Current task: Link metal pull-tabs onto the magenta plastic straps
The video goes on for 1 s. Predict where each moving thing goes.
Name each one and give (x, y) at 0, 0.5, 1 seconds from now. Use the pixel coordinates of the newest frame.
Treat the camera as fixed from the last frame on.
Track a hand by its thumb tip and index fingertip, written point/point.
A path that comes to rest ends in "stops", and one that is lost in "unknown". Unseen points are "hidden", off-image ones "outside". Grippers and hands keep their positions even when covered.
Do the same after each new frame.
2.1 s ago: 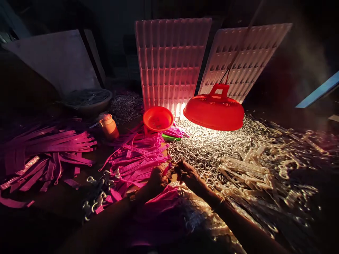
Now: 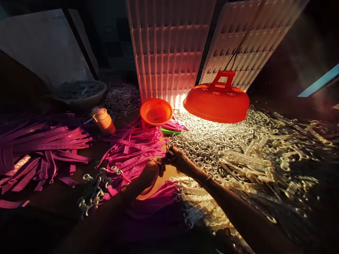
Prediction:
magenta plastic strap: (150, 187) (171, 202) (172, 224)
metal ring pull-tab: (168, 157) (177, 202) (181, 222)
left hand: (167, 159)/(163, 166) (177, 205)/(165, 216) (181, 229)/(181, 249)
right hand: (167, 155)/(169, 157) (178, 232)/(174, 220) (178, 244)/(174, 228)

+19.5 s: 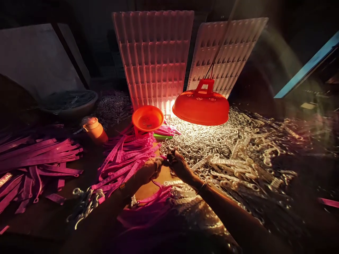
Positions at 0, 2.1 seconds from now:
magenta plastic strap: (155, 176) (166, 239)
left hand: (164, 161)/(162, 166) (168, 236)/outside

